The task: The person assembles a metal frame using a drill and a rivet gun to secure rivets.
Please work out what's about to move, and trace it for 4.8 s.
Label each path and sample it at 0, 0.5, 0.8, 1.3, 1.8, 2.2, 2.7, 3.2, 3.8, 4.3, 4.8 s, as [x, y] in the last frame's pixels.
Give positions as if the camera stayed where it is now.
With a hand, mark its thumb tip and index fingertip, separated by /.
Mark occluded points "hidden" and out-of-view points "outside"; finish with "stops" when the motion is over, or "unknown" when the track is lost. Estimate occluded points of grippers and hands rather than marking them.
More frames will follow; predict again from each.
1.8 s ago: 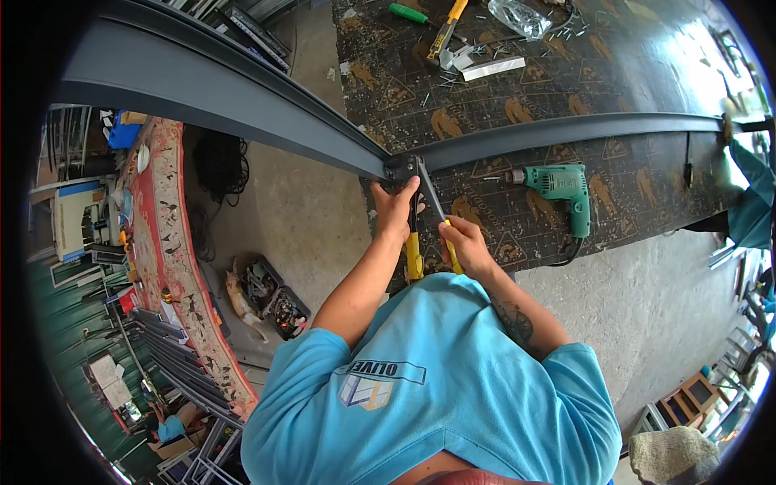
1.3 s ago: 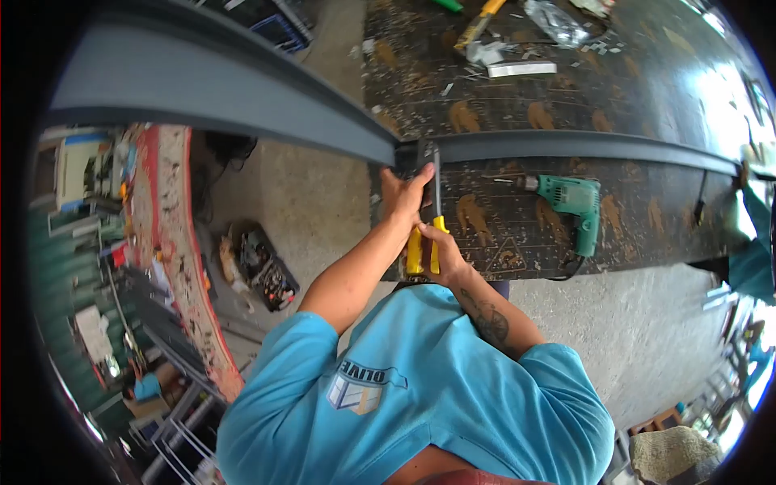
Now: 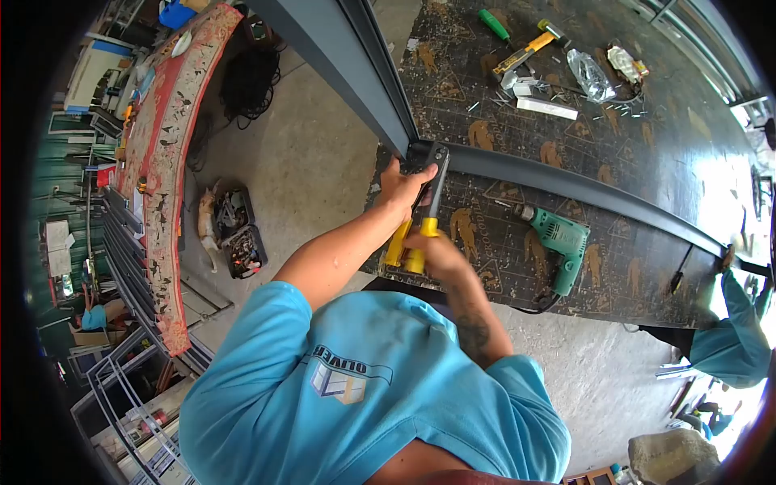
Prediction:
rivet gun with yellow handles: [424, 204] [433, 208] [535, 335] [510, 298] [480, 243] stops
dark gray metal frame: [588, 190] [616, 215] [622, 227] [664, 281] [660, 348] [667, 344] [670, 323] [668, 290] [617, 424] outside outside
left hand: [434, 171]/[417, 158] [432, 167]/[398, 158] [367, 125]/[339, 96] [340, 72]/[389, 50] outside [335, 13]/[359, 1] [358, 22]/[400, 20] [402, 14]/[417, 37] [181, 162]/[302, 219] outside outside
right hand: [411, 236]/[400, 237] [407, 245]/[409, 248] [521, 424]/[516, 398] [476, 358]/[485, 348] [472, 342]/[489, 330] [446, 410]/[455, 408] [422, 392]/[431, 389] [385, 365]/[399, 362] [374, 392]/[394, 392] outside outside

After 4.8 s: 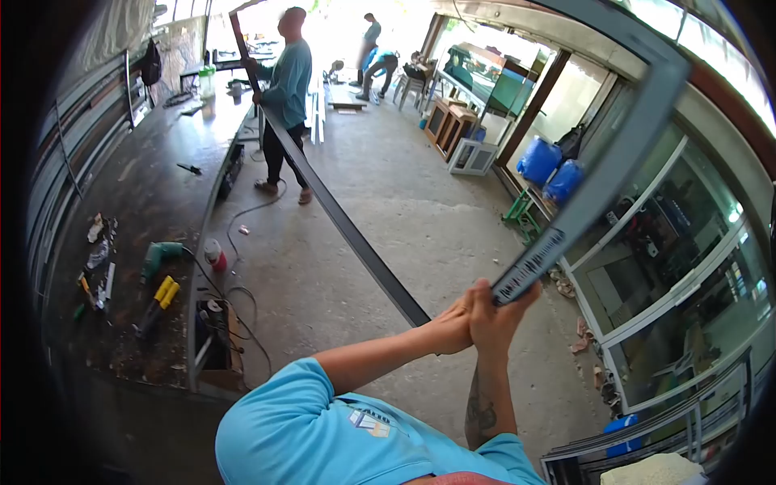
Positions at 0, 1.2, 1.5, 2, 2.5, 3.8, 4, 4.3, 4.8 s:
dark gray metal frame: [333, 212] [420, 178] [420, 179] [405, 176] [419, 163] [276, 135] [240, 136] [218, 149] [206, 134]
left hand: [486, 329]/[495, 305] [516, 228]/[510, 223] [507, 202]/[506, 200] [481, 158]/[480, 160] [449, 133]/[446, 131] [308, 98]/[304, 97] [299, 108]/[295, 109] [279, 121]/[276, 124] [267, 119]/[265, 125]
right hand: [477, 283]/[529, 268] [596, 208]/[602, 207] [577, 175]/[581, 175] [527, 126]/[528, 123] [459, 85]/[460, 81] [308, 45]/[307, 44] [282, 45]/[282, 43] [256, 54]/[256, 53] [234, 60]/[234, 57]

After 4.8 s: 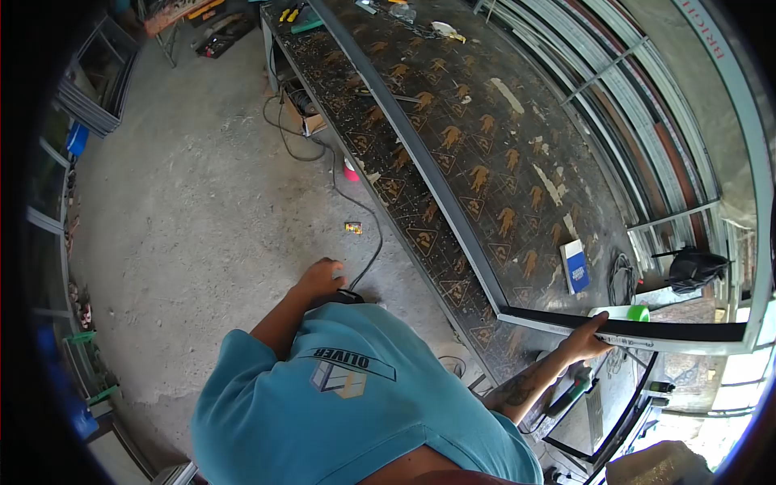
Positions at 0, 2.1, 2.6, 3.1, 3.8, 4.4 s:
dark gray metal frame: [406, 131] hidden outside [378, 39] [362, 48] [357, 38]
metal file with black and yellow handle: [390, 96] [390, 96] [390, 96] [385, 106] [361, 102] [440, 69]

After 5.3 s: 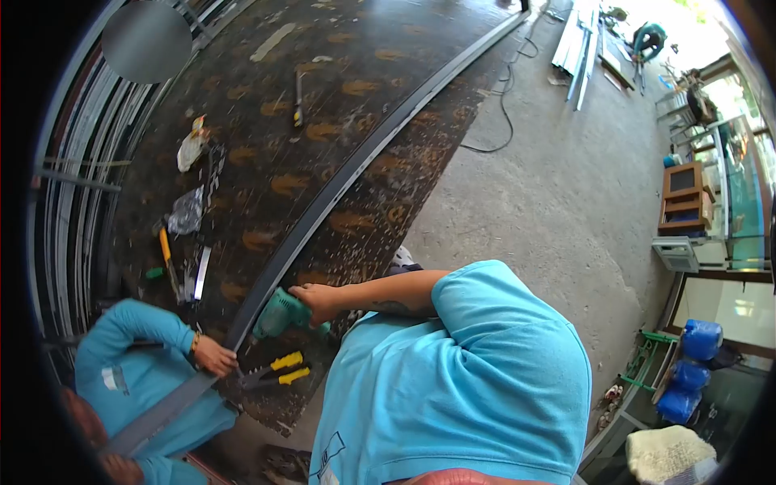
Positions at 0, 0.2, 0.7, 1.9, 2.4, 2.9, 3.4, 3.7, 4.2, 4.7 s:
dark gray metal frame: [364, 158] [258, 295] hidden [239, 301] [228, 326] [228, 301] stops
green electric drill: [283, 313] [277, 316] hidden [243, 319] [195, 308] [234, 334] [227, 332] stops

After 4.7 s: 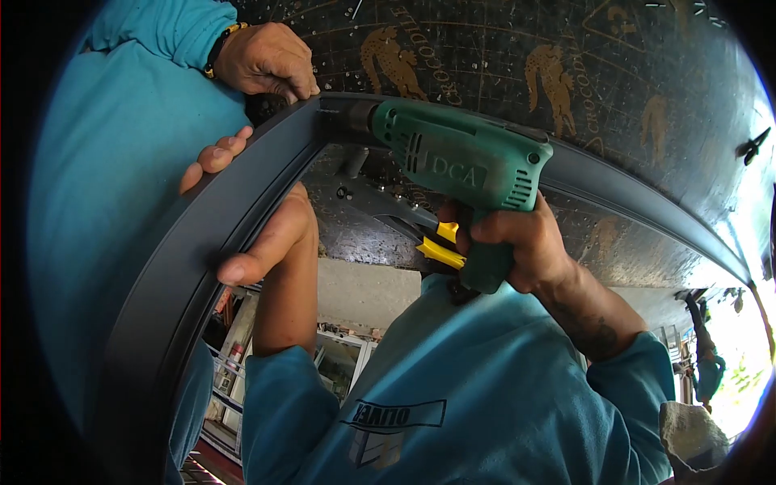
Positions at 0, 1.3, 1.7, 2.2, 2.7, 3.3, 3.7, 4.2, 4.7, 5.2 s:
rivet gun with yellow handles: [406, 218] [406, 218] [406, 218] [406, 218] [406, 218] [406, 218] [406, 218] [394, 265] [458, 310] [442, 322]
dark gray metal frame: [606, 184] [586, 176] [588, 175] [590, 179] [586, 181] [625, 193] [658, 181] stops
green electric drill: [467, 164] [433, 187] [435, 182] [432, 187] [413, 204] [483, 167] [689, 193] [553, 252] [560, 237] [560, 237]
left hand: [222, 287]/[212, 150] [222, 295]/[202, 165] [222, 297]/[185, 171] [219, 292]/[184, 167] [230, 306]/[182, 189] [228, 288]/[196, 155] [391, 227]/[295, 211] [399, 271]/[351, 260] [461, 311]/[450, 297] [452, 341]/[431, 318]
right hand: [479, 228]/[454, 187] [449, 254]/[454, 163] [449, 246]/[453, 153] [450, 250]/[450, 156] [436, 260]/[440, 158] [498, 249]/[473, 179] [698, 250]/[674, 204] [566, 308]/[540, 273] [681, 102]/[669, 86] [637, 162]/[635, 130]

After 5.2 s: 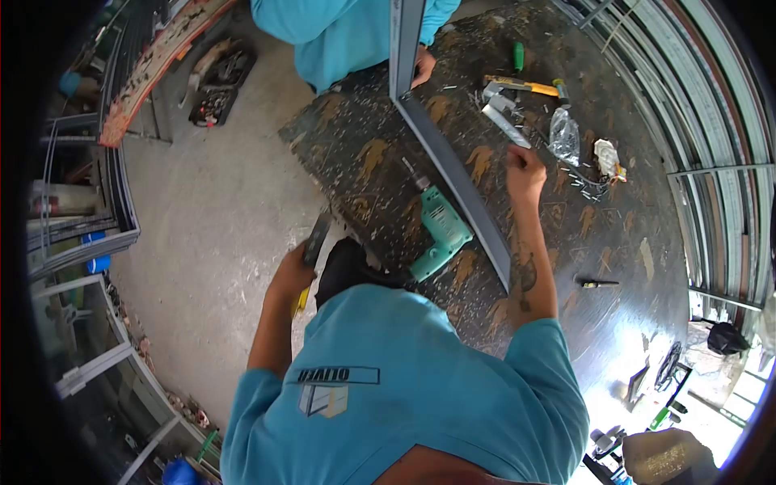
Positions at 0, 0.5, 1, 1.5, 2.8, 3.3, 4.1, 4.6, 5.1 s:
rivet gun with yellow handles: [309, 261] [357, 239] [329, 187] [340, 163] [384, 130] [383, 127] stops
small silver rivet: [512, 145] [411, 180] [380, 141] [394, 143] [415, 93] hidden hidden hidden hidden
left hand: [311, 274]/[313, 241] [347, 249]/[374, 217] [314, 200]/[339, 188] [326, 169]/[354, 161] [402, 115]/[389, 130] [409, 109]/[402, 99] [413, 109]/[407, 106] stops
right hand: [511, 159]/[514, 147] [412, 192]/[419, 180] [376, 157]/[382, 142] [368, 185]/[400, 158] [362, 142]/[400, 134] [367, 132]/[385, 121] [374, 132]/[360, 128] [350, 122]/[341, 116] [362, 126]/[350, 118]

